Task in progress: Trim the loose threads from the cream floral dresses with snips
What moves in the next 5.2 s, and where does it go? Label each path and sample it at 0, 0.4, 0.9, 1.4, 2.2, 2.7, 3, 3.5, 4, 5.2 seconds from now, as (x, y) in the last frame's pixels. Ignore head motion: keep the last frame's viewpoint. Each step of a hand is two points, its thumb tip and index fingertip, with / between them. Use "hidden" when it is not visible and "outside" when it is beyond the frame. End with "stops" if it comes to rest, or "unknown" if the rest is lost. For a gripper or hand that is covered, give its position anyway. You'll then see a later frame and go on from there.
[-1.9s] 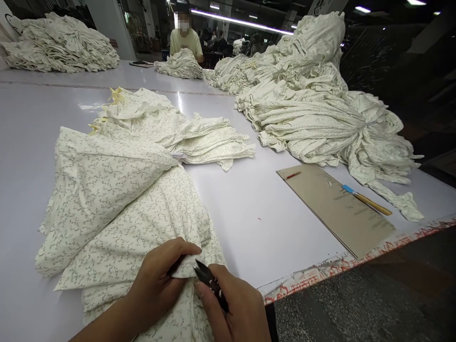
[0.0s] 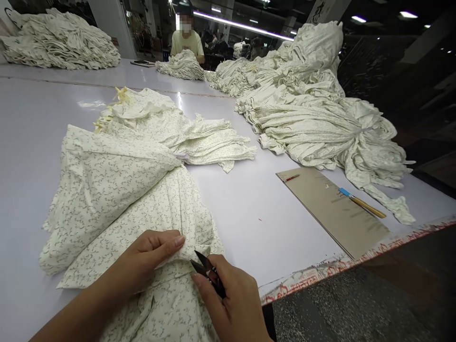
black thread snips: (209, 273) (207, 274) (205, 274) (208, 277) (241, 259) (243, 261) (247, 258) (243, 261) (212, 245) (207, 260)
cream floral dress: (135, 233) (134, 233) (135, 228) (134, 230) (152, 230) (106, 193) hidden hidden hidden hidden
cream floral dress: hidden hidden hidden hidden (192, 231) (138, 223) (127, 212) (108, 191) stops
cream floral dress: hidden hidden hidden hidden hidden hidden (152, 227) (144, 229) (147, 220) (143, 229)
left hand: (187, 237)/(172, 267) (188, 238)/(165, 266) (186, 238)/(177, 261) (187, 242)/(166, 265) (137, 211)/(133, 232) (199, 233)/(192, 244) unknown
right hand: (197, 273)/(201, 276) (197, 272)/(199, 278) (200, 275)/(202, 270) (196, 275)/(200, 285) (226, 256)/(228, 271) (230, 256)/(228, 265) (234, 255)/(234, 266) (231, 256)/(232, 267) (202, 248)/(199, 248) (197, 256)/(193, 262)

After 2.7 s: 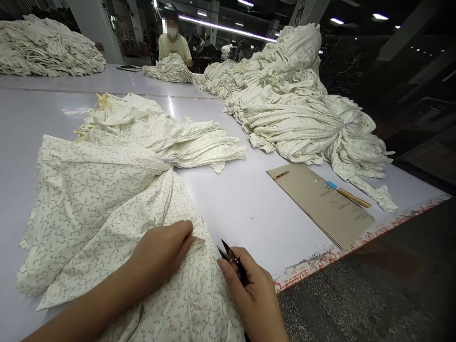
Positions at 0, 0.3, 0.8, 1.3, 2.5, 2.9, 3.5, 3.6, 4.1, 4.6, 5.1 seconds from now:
black thread snips: (234, 262) (239, 259) (236, 263) (203, 249) (198, 265) (195, 261) (194, 263) (194, 263) (211, 235) (190, 254) (190, 256)
cream floral dress: (125, 233) (113, 222) (90, 202) stops
cream floral dress: hidden (140, 235) (133, 238) (134, 229) (131, 238) (130, 239) (130, 239) (130, 239) (136, 223) (134, 226) (133, 227)
right hand: (221, 258)/(221, 268) (225, 257)/(226, 268) (222, 258)/(225, 269) (193, 252)/(190, 253) (187, 262)/(184, 268) (185, 260)/(184, 268) (185, 261)/(185, 271) (186, 261)/(184, 271) (199, 233)/(200, 241) (184, 254)/(186, 255) (187, 257)/(190, 253)

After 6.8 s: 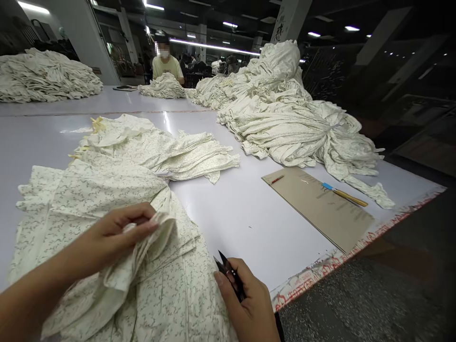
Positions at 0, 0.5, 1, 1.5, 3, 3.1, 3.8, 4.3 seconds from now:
black thread snips: (229, 274) (239, 275) (234, 274) (230, 276) (167, 279) (167, 279) (167, 274) (167, 275)
cream floral dress: (132, 256) (101, 242) (72, 228) stops
cream floral dress: hidden (130, 247) (130, 247) (134, 236) (110, 254) stops
right hand: (216, 270)/(217, 279) (225, 271)/(227, 276) (218, 269)/(220, 277) (215, 270)/(216, 278) (156, 283)/(160, 286) (156, 283)/(160, 285) (158, 277)/(158, 280) (159, 275)/(158, 279)

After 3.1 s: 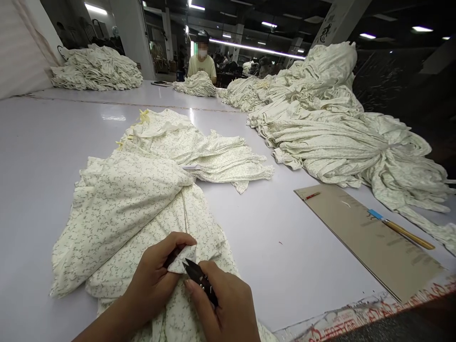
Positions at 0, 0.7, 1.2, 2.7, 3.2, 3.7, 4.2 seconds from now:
black thread snips: (200, 279) (200, 274) (200, 275) (201, 264) (201, 268) (199, 268) (259, 268)
cream floral dress: (153, 242) (153, 242) (153, 242) (152, 233) (151, 232) (151, 232) (120, 202)
left hand: (176, 265)/(193, 245) (175, 265)/(193, 245) (176, 265)/(191, 245) (184, 236)/(173, 269) (182, 234)/(171, 267) (184, 235)/(166, 265) (173, 218)/(178, 236)
right hand: (191, 281)/(192, 284) (193, 276)/(190, 277) (194, 274)/(191, 276) (194, 267)/(197, 262) (195, 271)/(197, 267) (192, 268)/(194, 266) (247, 259)/(244, 274)

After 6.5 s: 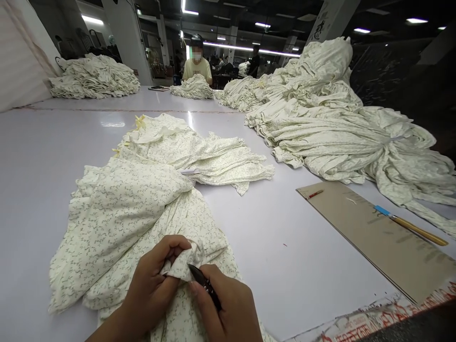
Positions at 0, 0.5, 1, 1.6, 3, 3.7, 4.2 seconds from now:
black thread snips: (204, 283) (203, 285) (228, 260) (203, 272) (252, 263) (250, 262) (232, 248)
cream floral dress: (164, 233) (164, 233) (169, 232) (161, 234) (115, 208) stops
cream floral dress: hidden hidden hidden hidden (178, 238) (175, 238) (168, 240)
left hand: (172, 272)/(187, 251) (171, 274)/(186, 248) (181, 240)/(159, 267) (185, 245)/(167, 273) (187, 245)/(185, 234) (199, 242)/(189, 248) (180, 227)/(180, 233)
right hand: (194, 282)/(193, 287) (186, 289)/(195, 290) (212, 255)/(214, 259) (196, 270)/(200, 284) (243, 258)/(242, 272) (239, 257)/(239, 270) (204, 258)/(219, 259)

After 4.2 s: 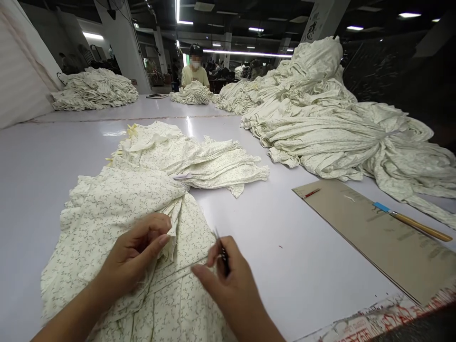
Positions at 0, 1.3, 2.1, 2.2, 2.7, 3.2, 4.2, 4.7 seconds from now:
black thread snips: (222, 253) (190, 263) (188, 264) (188, 264) (186, 257) (194, 256) (244, 244) (247, 249)
cream floral dress: (157, 247) (159, 233) (159, 232) (159, 232) (158, 233) (153, 242) (113, 224) hidden
cream floral dress: hidden hidden hidden hidden hidden hidden (180, 237) (112, 228)
left hand: (169, 234)/(170, 239) (165, 253)/(177, 244) (165, 253)/(177, 244) (164, 255)/(177, 245) (167, 250)/(172, 243) (170, 227)/(152, 251) (209, 253)/(199, 256) (198, 229)/(189, 236)
right hand: (193, 264)/(210, 264) (180, 262)/(183, 277) (180, 263)/(182, 277) (180, 261)/(182, 273) (175, 262)/(179, 257) (182, 256)/(188, 267) (238, 240)/(237, 256) (239, 243)/(241, 260)

